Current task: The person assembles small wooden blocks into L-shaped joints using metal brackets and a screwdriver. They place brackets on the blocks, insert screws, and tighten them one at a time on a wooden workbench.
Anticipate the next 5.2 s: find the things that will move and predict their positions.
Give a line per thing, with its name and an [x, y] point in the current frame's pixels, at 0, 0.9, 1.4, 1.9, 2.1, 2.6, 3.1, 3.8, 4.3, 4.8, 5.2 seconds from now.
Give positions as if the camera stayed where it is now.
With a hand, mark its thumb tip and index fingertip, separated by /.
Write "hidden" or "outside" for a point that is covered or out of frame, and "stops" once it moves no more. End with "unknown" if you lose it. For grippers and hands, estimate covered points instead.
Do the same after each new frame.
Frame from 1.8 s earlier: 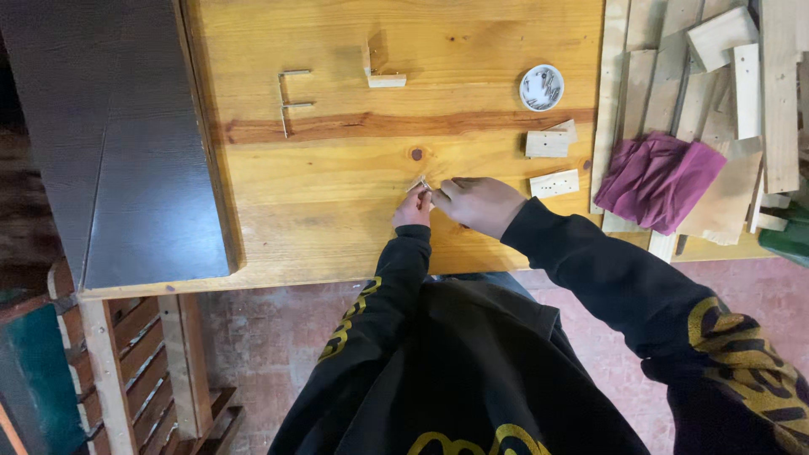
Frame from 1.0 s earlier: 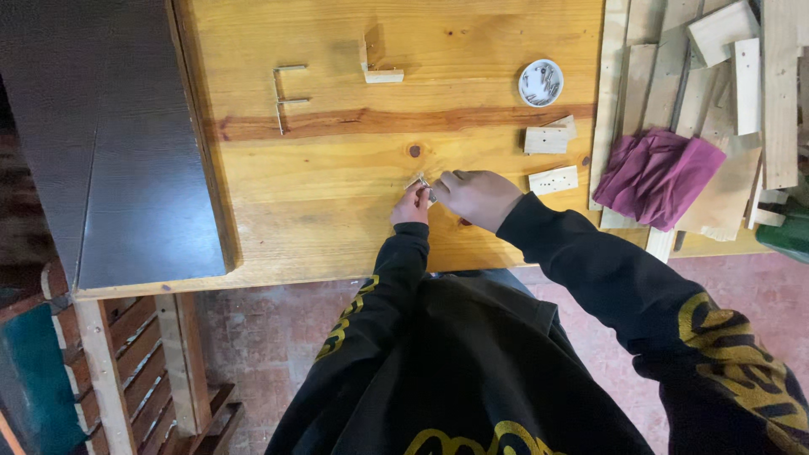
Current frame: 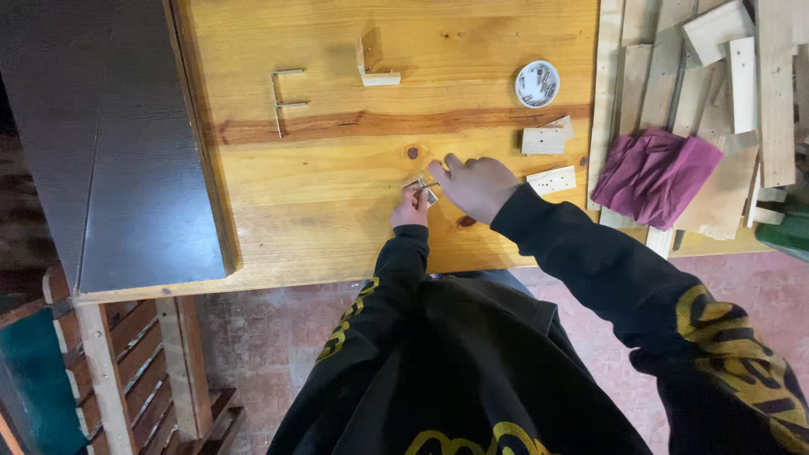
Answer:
screwdriver with black and green handle: [441, 183] [438, 191] [443, 186] [499, 197] [495, 199] stops
L-shaped wooden joint with metal bracket: [422, 188] [419, 187] [421, 188] [422, 188] [419, 186] [422, 189] [419, 172] outside outside outside outside
left hand: [428, 187]/[418, 191] [427, 189]/[420, 187] [428, 187]/[419, 186] [428, 190]/[419, 190] [426, 198]/[412, 197] [427, 199]/[399, 184] [410, 184]/[400, 176] [367, 32]/[357, 12] [359, 12]/outside [354, 25]/[357, 11] [342, 23]/[355, 12]
right hand: [448, 192]/[439, 170] [445, 205]/[438, 200] [431, 186]/[454, 189] [515, 225]/[533, 220] [512, 230]/[525, 226] [434, 208]/[443, 191] [440, 187]/[441, 182] outside outside outside outside

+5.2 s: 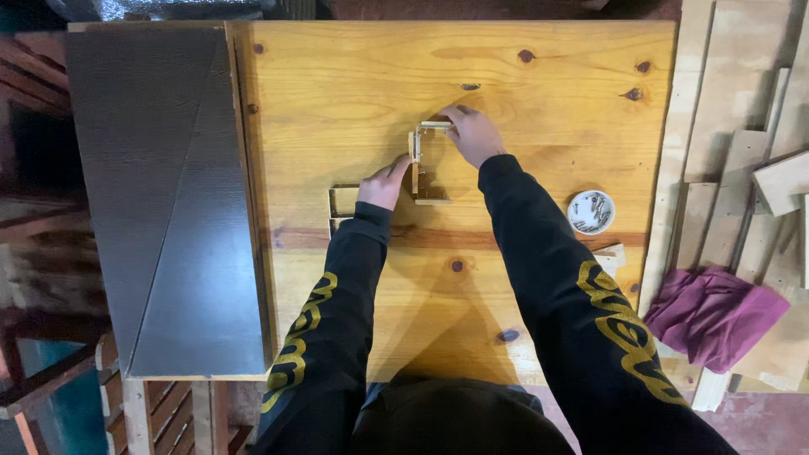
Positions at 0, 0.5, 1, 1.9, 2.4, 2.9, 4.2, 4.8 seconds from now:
long wooden block with several holes: [597, 304] [597, 304] [597, 304] [597, 304] [600, 307] [600, 305] [450, 307] [447, 308]
metal L-bracket: [334, 224] [334, 224] [334, 224] [334, 224] [334, 224] [334, 224] [334, 224] [363, 255]
left hand: [398, 165]/[411, 158] [402, 152]/[403, 137] [417, 151]/[415, 141] [341, 200]/[324, 201] [389, 269]/[365, 260] [460, 366]/[453, 350] [341, 238]/[304, 235] [365, 273]/[363, 269]
right hand: [448, 132]/[441, 117] [456, 153]/[456, 141] [433, 155]/[438, 136] [556, 299]/[567, 297] [612, 338]/[621, 306] [611, 324]/[623, 299] [477, 335]/[479, 298] [514, 340]/[518, 335]

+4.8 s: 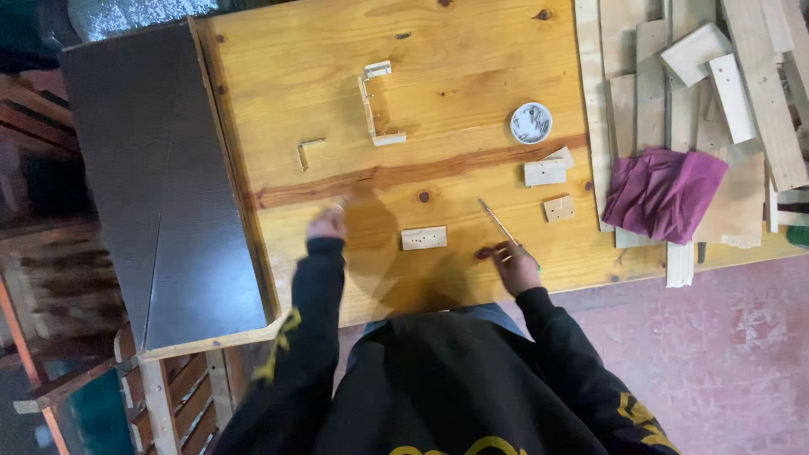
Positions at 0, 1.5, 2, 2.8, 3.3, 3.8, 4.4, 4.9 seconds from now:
long wooden block with several holes: [423, 238] [437, 237] [435, 237] [434, 236] [435, 236] [440, 236] stops
metal L-bracket: [339, 206] [436, 244] [435, 245] [435, 246] [434, 244] [434, 244] [438, 243] [440, 243]
left hand: [341, 216]/[339, 215] [434, 248]/[430, 239] [434, 245]/[431, 238] [434, 244]/[430, 239] [436, 241]/[432, 236] [445, 239]/[435, 228] [446, 241]/[432, 221] [446, 240]/[431, 218]
right hand: [491, 253]/[493, 248] [447, 242]/[451, 239] [447, 246]/[449, 239] [446, 244]/[451, 238] [445, 243]/[453, 239] [540, 144]/[538, 140] [555, 127]/[556, 122] [551, 124]/[552, 119]

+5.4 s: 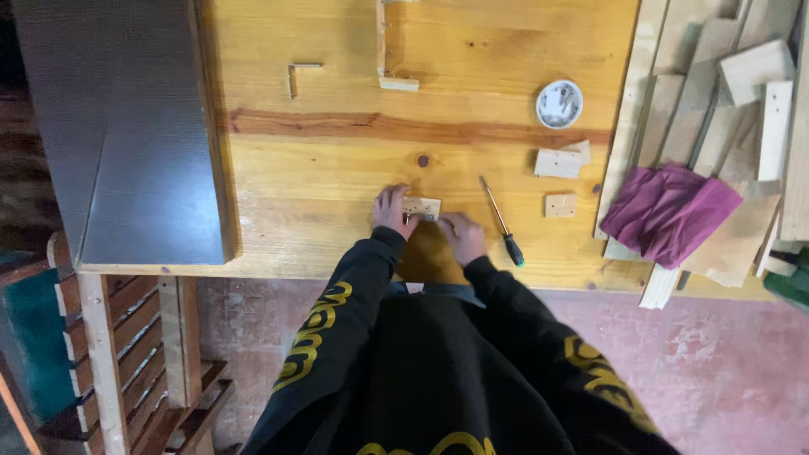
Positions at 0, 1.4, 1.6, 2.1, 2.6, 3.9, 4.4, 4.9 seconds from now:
screwdriver with black and green handle: [503, 224] [503, 224] [503, 224] [503, 224] [503, 224] [473, 244] [461, 244] [459, 242]
small metal screw: [439, 220] hidden hidden [418, 214] [417, 214] [428, 212] stops
left hand: [421, 218]/[411, 186] [428, 250]/[424, 231] [427, 244]/[420, 213] [423, 218]/[421, 212] [426, 216]/[417, 213] [426, 217]/[425, 215] stops
right hand: [438, 220]/[438, 218] [431, 225]/[426, 219] [430, 223]/[423, 217] [424, 222]/[425, 225] [421, 220]/[421, 222] [479, 256]/[491, 250] [476, 254]/[474, 246] [474, 255]/[474, 246]

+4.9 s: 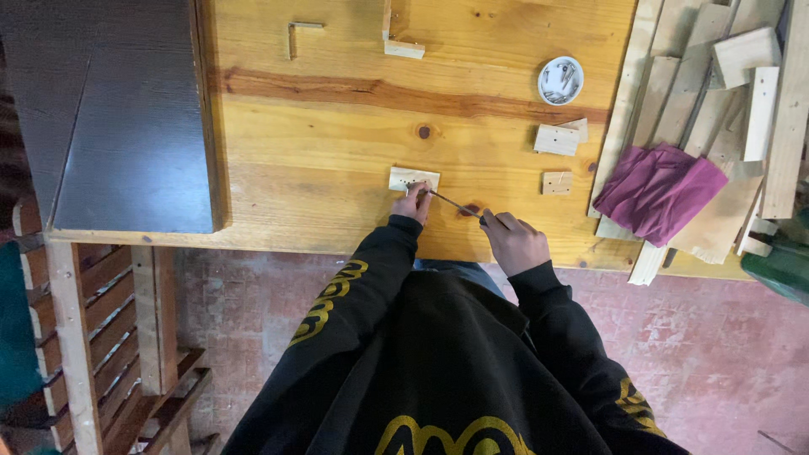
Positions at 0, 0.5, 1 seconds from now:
screwdriver with black and green handle: [470, 212] [458, 204] [447, 201]
right hand: [485, 224]/[485, 216] [463, 209]/[464, 209] [462, 206]/[457, 212]

